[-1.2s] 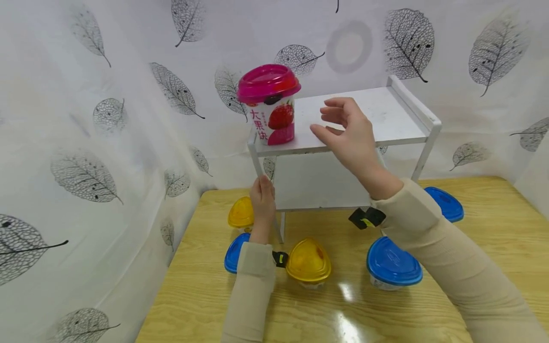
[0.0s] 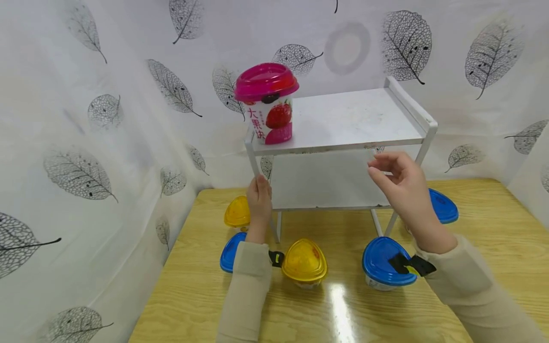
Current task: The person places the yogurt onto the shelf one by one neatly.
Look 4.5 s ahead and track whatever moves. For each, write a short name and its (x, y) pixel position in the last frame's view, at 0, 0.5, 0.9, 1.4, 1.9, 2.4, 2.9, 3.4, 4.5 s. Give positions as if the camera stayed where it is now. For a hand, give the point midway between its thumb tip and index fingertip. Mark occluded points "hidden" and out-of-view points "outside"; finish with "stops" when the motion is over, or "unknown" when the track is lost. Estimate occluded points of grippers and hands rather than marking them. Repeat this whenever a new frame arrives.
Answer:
blue-lidded blackberry yogurt cup: (443, 208) (443, 208) (443, 208) (443, 208) (443, 208) (421, 208) (421, 208) (421, 210) (416, 213)
right hand: (372, 163) (384, 182) (393, 201) (408, 216) (423, 207) (427, 194) (429, 201) (427, 199) (419, 196)

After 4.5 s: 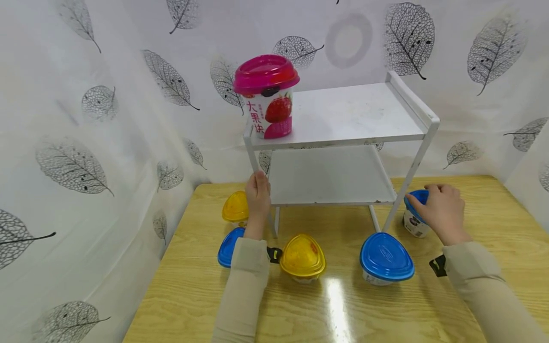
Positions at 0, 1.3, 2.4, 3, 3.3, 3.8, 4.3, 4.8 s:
right hand: (418, 193) (426, 199) (428, 196) (429, 200) (430, 200) stops

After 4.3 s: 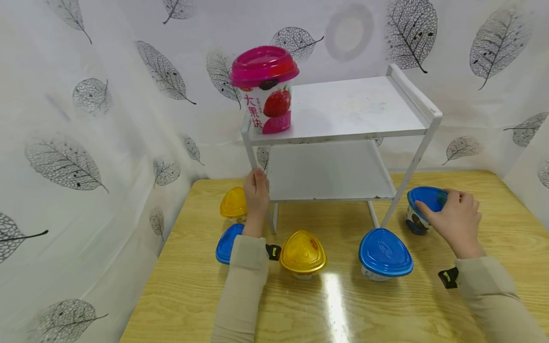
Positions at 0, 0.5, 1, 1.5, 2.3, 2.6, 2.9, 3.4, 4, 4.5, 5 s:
right hand: (432, 199) (433, 198) (437, 196) (448, 202) (447, 202) unknown

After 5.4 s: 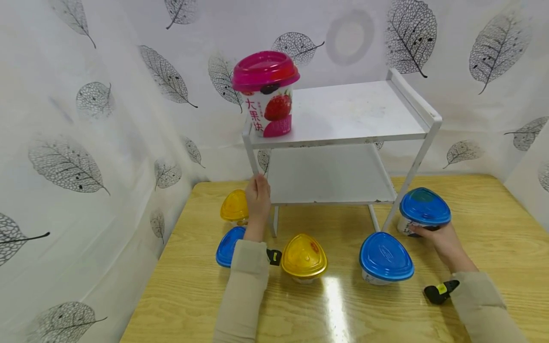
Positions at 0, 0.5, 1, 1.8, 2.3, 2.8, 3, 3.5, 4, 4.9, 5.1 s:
blue-lidded blackberry yogurt cup: (423, 212) (428, 209) (434, 211) (444, 210) (447, 206) (447, 202) (448, 201) (449, 197) (452, 188) (449, 184) (450, 181)
right hand: (420, 212) (423, 211) (433, 214) (443, 213) (445, 206) (444, 204) (443, 202) (445, 199) (446, 189) (440, 188) (441, 185)

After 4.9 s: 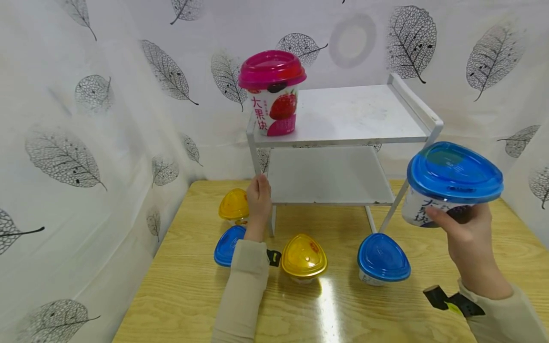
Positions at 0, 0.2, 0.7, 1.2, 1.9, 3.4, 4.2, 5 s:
blue-lidded blackberry yogurt cup: (449, 186) (451, 183) (452, 177) (447, 173) (435, 172) (412, 143) (394, 104) (371, 98)
right hand: (440, 189) (442, 186) (441, 182) (435, 178) (425, 178) (405, 152) (388, 110) (367, 95)

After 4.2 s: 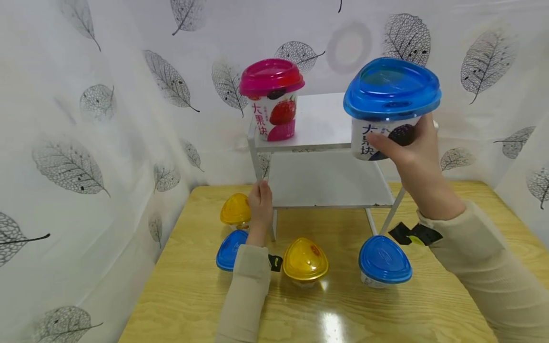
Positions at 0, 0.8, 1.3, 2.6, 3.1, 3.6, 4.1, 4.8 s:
blue-lidded blackberry yogurt cup: (389, 109) (367, 102) (358, 99) (338, 94) stops
right hand: (383, 114) (363, 100) (356, 95) (344, 93) (367, 109) (377, 148) (367, 196) (373, 244)

